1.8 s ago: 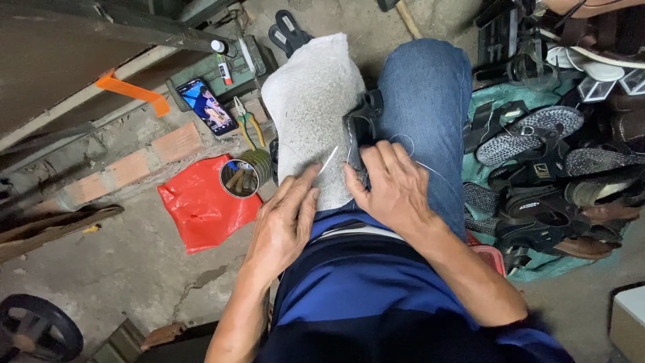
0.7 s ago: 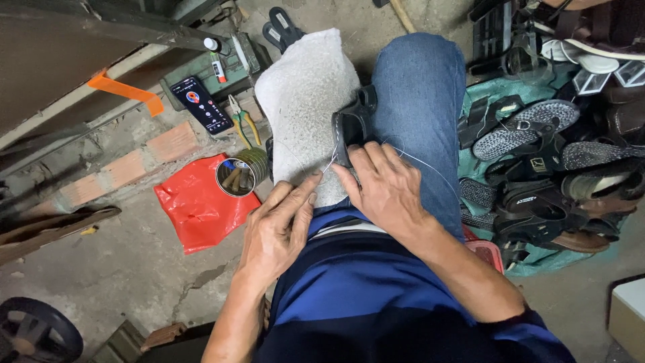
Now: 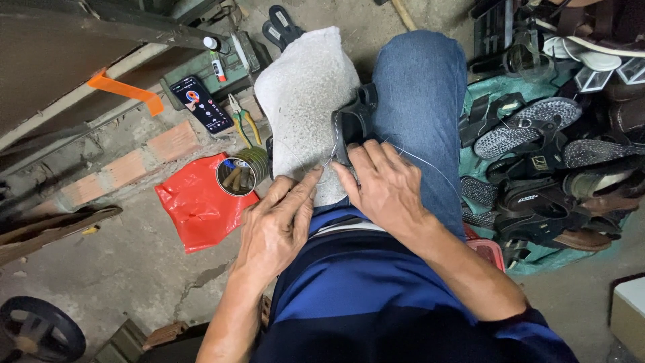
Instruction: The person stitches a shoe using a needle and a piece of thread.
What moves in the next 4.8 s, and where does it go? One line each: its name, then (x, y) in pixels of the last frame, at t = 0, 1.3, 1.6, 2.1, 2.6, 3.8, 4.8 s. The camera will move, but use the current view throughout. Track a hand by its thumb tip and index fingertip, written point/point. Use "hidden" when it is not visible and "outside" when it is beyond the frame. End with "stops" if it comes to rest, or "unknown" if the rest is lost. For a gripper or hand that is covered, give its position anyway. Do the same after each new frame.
black sandal: (353, 123) (356, 127) (354, 139) (350, 136) (346, 137) (347, 133) (358, 133)
stitching awl needle: (319, 171) (320, 165) (313, 158) (312, 154) (311, 159) (309, 162) (285, 192)
white thread: (405, 152) (410, 160) (358, 149) (434, 112) (377, 147) (336, 158) (350, 153)
left hand: (310, 192)/(324, 174) (322, 179)/(336, 167) (302, 175)/(329, 159) (296, 171)/(319, 160) (310, 163)/(308, 168) (320, 166)/(301, 174) (310, 180)/(301, 199)
right hand: (334, 163)/(352, 151) (340, 159)/(351, 167) (384, 144)/(381, 149) (351, 144)/(348, 140) (356, 197)/(349, 199) (344, 168)/(328, 137) (407, 171)/(393, 179)

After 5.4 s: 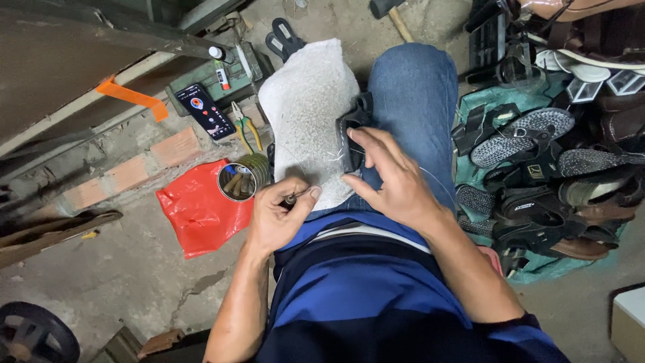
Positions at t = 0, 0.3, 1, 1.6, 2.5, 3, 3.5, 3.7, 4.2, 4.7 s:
stitching awl needle: (290, 200) (301, 180) (305, 182) (234, 211) (315, 194) (313, 189) (308, 181) (306, 167) (299, 183) (322, 159)
white thread: (336, 158) (334, 157) (325, 155) (374, 146) (353, 156) (350, 150) (350, 148) (353, 136) (326, 145) (410, 143)
left hand: (316, 190)/(311, 204) (324, 167)/(324, 144) (331, 166)/(332, 159) (253, 204)/(257, 195) (331, 172)/(335, 166) (332, 168)/(333, 151) (332, 156)/(343, 151) (328, 143)/(340, 144) (315, 159)/(326, 155) (312, 183)/(326, 162)
right hand: (349, 175)/(352, 131) (347, 173)/(348, 132) (339, 172)/(342, 136) (440, 120)/(437, 124) (360, 150)/(368, 157) (360, 181)/(363, 158) (348, 163)/(355, 153) (342, 157)/(364, 162) (327, 169)/(344, 164) (332, 151)/(357, 156)

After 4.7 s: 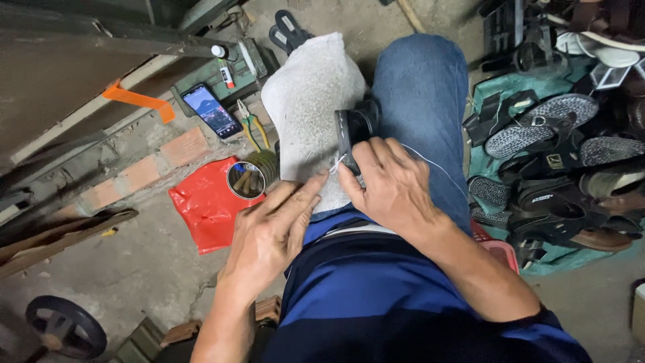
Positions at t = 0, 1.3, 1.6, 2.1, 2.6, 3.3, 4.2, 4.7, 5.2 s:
black sandal: (357, 129) (361, 130) (360, 131) (363, 132) (349, 149) (323, 154) (323, 153) (349, 149) (342, 147)
stitching awl needle: (324, 176) (321, 172) (323, 168) (318, 154) (306, 158) hidden (240, 190) (282, 193) (292, 194)
white thread: (338, 161) (338, 161) (338, 161) (338, 161) (365, 128) (326, 148) (303, 160) (342, 158) (324, 161)
left hand: (315, 202)/(329, 180) (302, 208)/(318, 169) (308, 201)/(321, 165) (310, 173)/(327, 164) (300, 171)/(304, 172) (296, 167)/(302, 167) (266, 189)/(238, 203) (305, 186)/(299, 201) (315, 173)/(312, 168)
right hand: (336, 164)/(362, 168) (336, 163)/(360, 172) (336, 164)/(357, 171) (337, 170)/(349, 163) (385, 143)/(383, 132) (338, 154)/(330, 144) (336, 160)/(329, 153) (384, 169)/(372, 169) (340, 184)/(351, 155)

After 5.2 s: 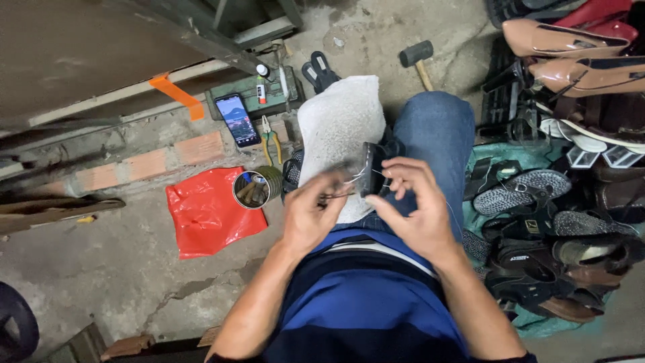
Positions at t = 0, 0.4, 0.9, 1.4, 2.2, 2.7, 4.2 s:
black sandal: (375, 167) (368, 167) (371, 163) (382, 169) (378, 168) (379, 162) (384, 154)
stitching awl needle: (326, 199) (345, 225) (329, 192) (272, 204) (335, 212) (347, 217) (352, 183)
white thread: (361, 175) (422, 183) (350, 164) (388, 170) (372, 179) (372, 185) (431, 177)
left hand: (351, 184)/(350, 179) (365, 205)/(350, 222) (354, 174)/(349, 174) (295, 205)/(300, 207) (359, 195)/(366, 191) (363, 199)/(375, 187) (338, 203)/(356, 189)
right hand: (370, 198)/(387, 174) (356, 189)/(368, 159) (355, 190)/(371, 163) (461, 154)/(458, 156) (385, 183)/(389, 183) (366, 199)/(377, 179) (361, 182)/(379, 181)

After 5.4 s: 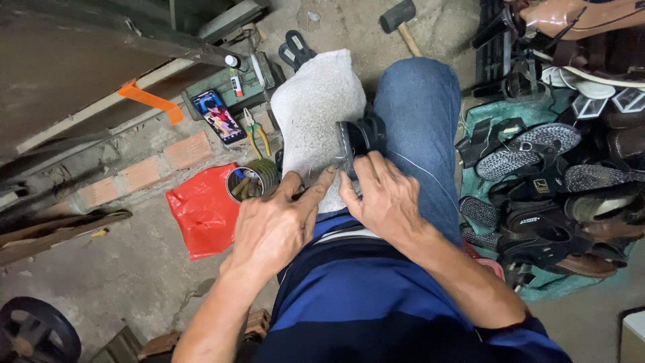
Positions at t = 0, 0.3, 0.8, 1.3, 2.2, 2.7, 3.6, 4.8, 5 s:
black sandal: (359, 140) (360, 140) (356, 150) (344, 154) (338, 157) (335, 159) (352, 157) (352, 150) (352, 150)
stitching awl needle: (324, 177) (326, 173) (321, 163) (322, 170) (320, 166) (316, 174) (292, 200) (314, 217) (312, 198)
white thread: (408, 161) (408, 161) (388, 158) (345, 169) (340, 161) (340, 169) (358, 173) (332, 181) (324, 174)
left hand: (312, 202)/(336, 181) (322, 195)/(340, 178) (304, 179)/(318, 175) (315, 178)/(317, 184) (311, 178)/(317, 180) (313, 179)/(313, 182) (317, 195)/(305, 209) (331, 197)/(318, 219) (313, 176)/(306, 194)
right hand: (343, 172)/(357, 172) (345, 170)/(356, 171) (428, 134)/(430, 133) (355, 174)/(350, 172) (357, 164)/(347, 159) (351, 175)/(339, 149) (388, 163)/(386, 172) (337, 184)/(354, 183) (333, 184)/(353, 184)

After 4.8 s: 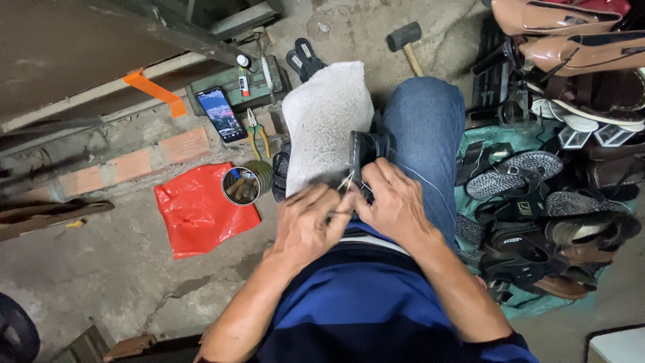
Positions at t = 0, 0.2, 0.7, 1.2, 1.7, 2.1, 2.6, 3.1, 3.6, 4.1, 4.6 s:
black sandal: (368, 153) (369, 153) (371, 161) (372, 160) (372, 160) (370, 157) (370, 157) (374, 155) (375, 130) stops
stitching awl needle: (332, 214) (331, 195) (314, 198) (254, 204) (324, 198) (320, 209) (327, 211) (319, 189) (352, 157) (354, 149) (348, 151)
white thread: (348, 182) (341, 173) (365, 178) (347, 175) (378, 180) (362, 179) (357, 185) (446, 181) stops
left hand: (350, 195)/(335, 216) (334, 174)/(325, 191) (333, 195)/(334, 197) (273, 202)/(273, 207) (350, 193)/(350, 163) (342, 191)/(348, 182) (346, 187)/(354, 181) (321, 186)/(331, 171) (349, 180)/(361, 160) (339, 169)/(357, 156) (334, 174)/(351, 155)
right hand: (351, 185)/(367, 185) (348, 184)/(367, 186) (384, 176)/(393, 156) (391, 173)/(387, 180) (445, 196)/(436, 208) (356, 195)/(365, 174) (357, 191)/(369, 192) (344, 189)/(365, 179) (354, 157)/(373, 156) (357, 151)/(374, 153) (356, 151)/(370, 152)

